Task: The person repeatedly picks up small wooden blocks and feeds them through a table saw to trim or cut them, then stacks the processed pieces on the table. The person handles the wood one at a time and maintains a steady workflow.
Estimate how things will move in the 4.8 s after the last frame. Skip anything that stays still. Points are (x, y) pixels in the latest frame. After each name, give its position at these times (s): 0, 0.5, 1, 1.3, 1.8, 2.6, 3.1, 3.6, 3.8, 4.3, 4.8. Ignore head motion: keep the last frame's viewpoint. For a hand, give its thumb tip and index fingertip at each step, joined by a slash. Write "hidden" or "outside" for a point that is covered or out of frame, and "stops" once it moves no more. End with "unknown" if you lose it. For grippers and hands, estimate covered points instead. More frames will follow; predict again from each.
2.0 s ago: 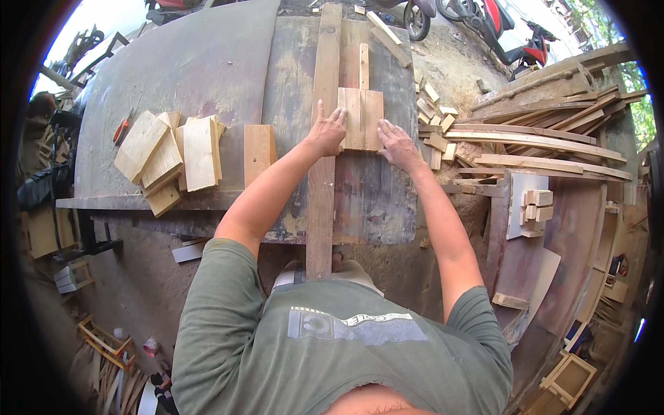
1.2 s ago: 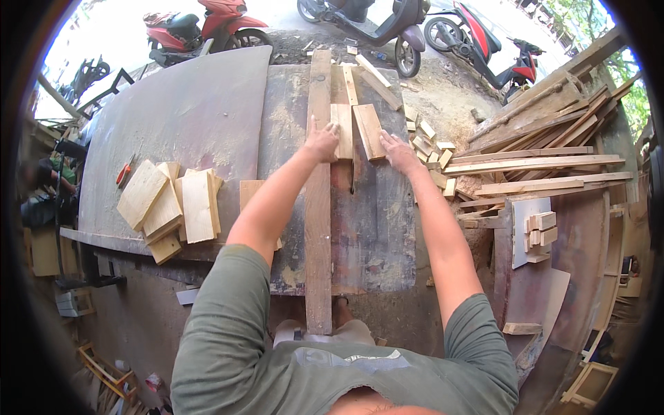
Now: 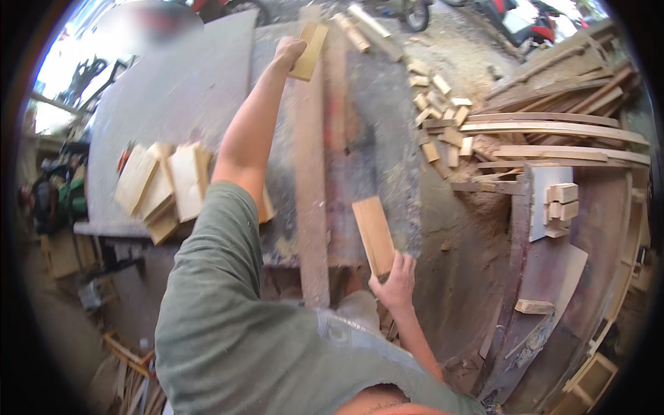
wooden block with a knot: (308, 51) (203, 202) (237, 200) (237, 200) (237, 200) (237, 200) (237, 200) (237, 200) (237, 200) (237, 200) (223, 195)
reddish wooden block: (373, 236) (335, 220) (334, 197) (335, 189) (337, 158) (338, 123) (338, 72) (344, 41) (320, 44) (213, 192) (215, 204)
left hand: (305, 45)/(304, 51) (227, 198)/(205, 189) (336, 221)/(340, 180) (335, 208)/(339, 172) (336, 178)/(340, 141) (335, 149)/(339, 115) (333, 104)/(338, 72) (354, 63)/(341, 29) (328, 37)/(320, 35) (227, 190)/(223, 186) (240, 202)/(226, 204)
right hand: (375, 276)/(398, 251) (351, 245)/(358, 225) (351, 214)/(356, 198) (350, 210)/(356, 198) (405, 187)/(431, 177) (409, 195)/(428, 189) (408, 196)/(427, 191) (402, 202)/(428, 197) (400, 198)/(427, 192) (399, 200)/(432, 188) (239, 185)/(275, 178)

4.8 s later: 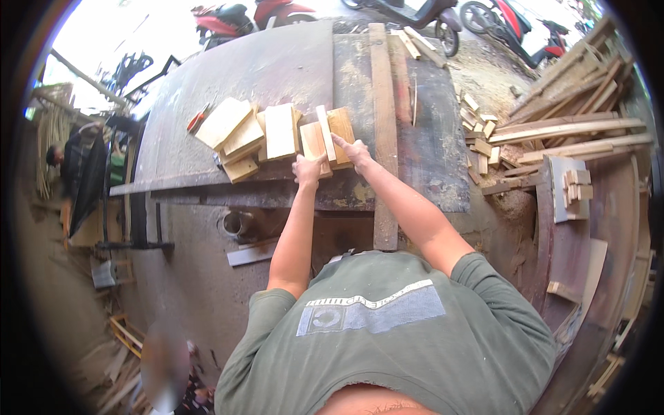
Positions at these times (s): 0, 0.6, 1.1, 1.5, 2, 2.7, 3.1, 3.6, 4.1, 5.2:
wooden block with a knot: (327, 133) (348, 139) (359, 168) (402, 224) (477, 264) (571, 244) (574, 238) stops
reddish wooden block: (313, 142) (315, 150) (319, 165) (377, 205) (467, 248) (567, 261) (572, 251) stops
small stack of wooden blocks: (341, 135) (334, 145) (314, 179) (379, 204) (463, 247) (566, 272) stops
pale wooden board: (280, 131) (280, 131) (280, 131) (280, 131) (280, 131) (280, 131) (280, 131) (280, 131) (280, 131) (329, 134)
left hand: (325, 155)/(307, 159) (325, 169)/(324, 159) (317, 186)/(319, 168) (368, 222)/(382, 210) (451, 275)/(468, 253) (428, 241)/(415, 227) (348, 194)/(333, 188) (350, 176)/(335, 156) (351, 182)/(336, 160) (340, 148)/(324, 142)
right hand: (332, 136)/(356, 144) (316, 166)/(354, 143) (356, 185)/(366, 175) (392, 254)/(402, 214) (469, 278)/(468, 264) (575, 239)/(583, 248) (480, 239)/(479, 243) (492, 97)/(493, 103) (428, 77)/(442, 75) (458, 200)/(463, 190)

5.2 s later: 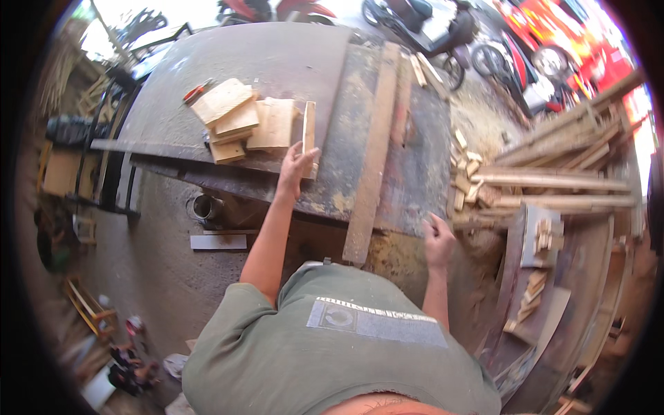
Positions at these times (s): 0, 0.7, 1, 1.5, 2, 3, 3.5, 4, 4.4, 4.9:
pale wooden board: (309, 137) (396, 212) (393, 187) (396, 162) (399, 148) (399, 109) (398, 67) (389, 53) (295, 144) (310, 187)
left hand: (317, 153)/(302, 144) (384, 243)/(381, 215) (379, 218)/(385, 188) (382, 188)/(390, 161) (385, 173)/(393, 146) (391, 132)/(396, 113) (393, 89)/(405, 83) (381, 62)/(379, 53) (300, 172)/(299, 160) (306, 219)/(308, 201)
right hand: (427, 223)/(433, 214) (396, 245)/(404, 224) (395, 220)/(401, 200) (400, 195)/(404, 176) (436, 187)/(449, 185) (441, 191)/(448, 193) (438, 192)/(447, 195) (439, 190)/(449, 193) (448, 184)/(459, 183) (329, 203)/(320, 193)

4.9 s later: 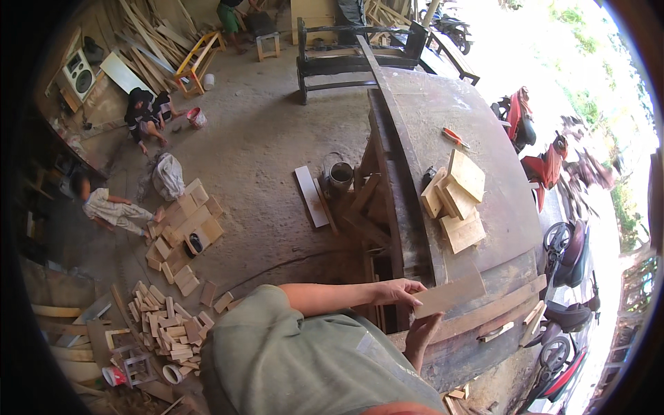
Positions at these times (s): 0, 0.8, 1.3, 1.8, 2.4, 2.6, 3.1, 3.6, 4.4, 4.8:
pale wooden board: (448, 295) (411, 344) (417, 345) (411, 331) (412, 381) (414, 402) outside hidden hidden hidden
wide wooden board: (463, 229) (464, 228) (474, 227) (392, 267) (392, 249) (417, 238) (441, 201) (440, 315) (420, 385) (430, 365)
left hand: (420, 301)/(429, 294) (463, 258)/(466, 234) (467, 237)/(466, 230) (375, 273)/(378, 275) (375, 267)/(378, 264) (395, 256)/(398, 252) (429, 215)/(434, 212) (415, 329)/(420, 325) (409, 374)/(440, 364) (439, 364)/(432, 360)
right hand: (436, 312)/(434, 300) (401, 351)/(404, 349) (404, 357)/(404, 355) (400, 349)/(401, 344) (396, 409)/(406, 394) outside/(409, 409) outside outside (433, 396)/(426, 384) (409, 389)/(421, 384)

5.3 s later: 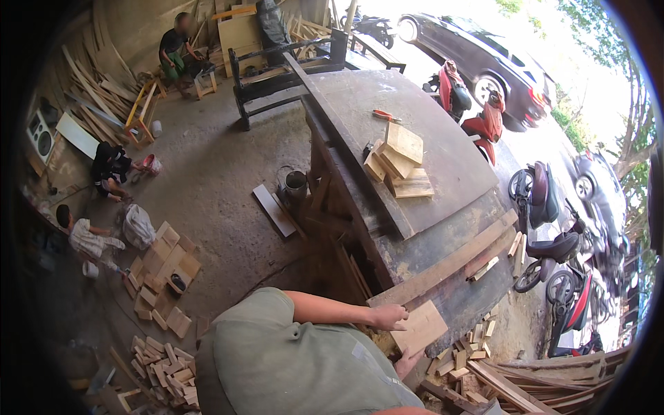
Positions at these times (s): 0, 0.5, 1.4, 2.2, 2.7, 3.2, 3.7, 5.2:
wide wooden board: (418, 328) (414, 319) (441, 299) (462, 284) (473, 276) (479, 265) (500, 241) (438, 227)
narrow tan wooden block: hidden hidden hidden hidden hidden (486, 274) (498, 274) (444, 285)
left hand: (401, 335)/(406, 319) (384, 321)/(409, 312) (412, 298)/(435, 288) (438, 282)/(453, 275) (450, 275)/(466, 266) (460, 266)/(475, 259) (488, 246)/(504, 250) (420, 298)/(444, 285)
right hand: (408, 349)/(425, 344) (397, 349)/(420, 334) (428, 330)/(446, 315) (452, 314)/(467, 299) (464, 304)/(477, 290) (474, 294)/(486, 281) (487, 290)/(499, 287) (426, 305)/(441, 296)

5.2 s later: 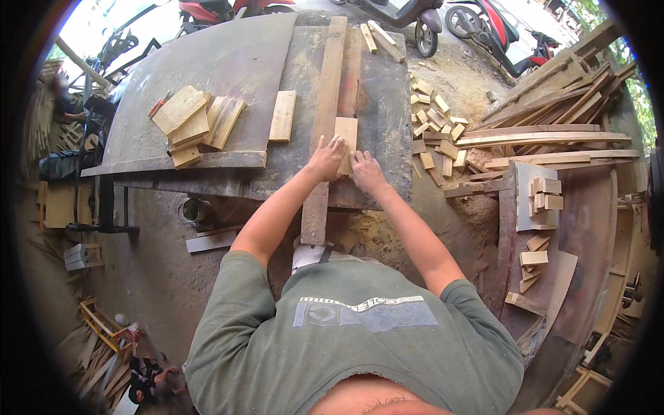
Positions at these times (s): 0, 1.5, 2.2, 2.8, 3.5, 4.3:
wide wooden board: (282, 115) (282, 115) (282, 115) (282, 115) (282, 115) (284, 168)
narrow tan wooden block: (345, 144) (346, 112) (349, 94) (351, 49) (293, 71) (284, 155)
left hand: (341, 177)/(345, 144) (341, 139)/(347, 109) (344, 118)/(348, 92) (353, 69)/(351, 52) (290, 73)/(288, 75) (297, 178)/(264, 159)
right hand: (352, 176)/(353, 155) (398, 163)/(411, 166) (398, 165)/(411, 168) (401, 166)/(411, 172) (400, 163)/(410, 168) (373, 174)/(389, 157)

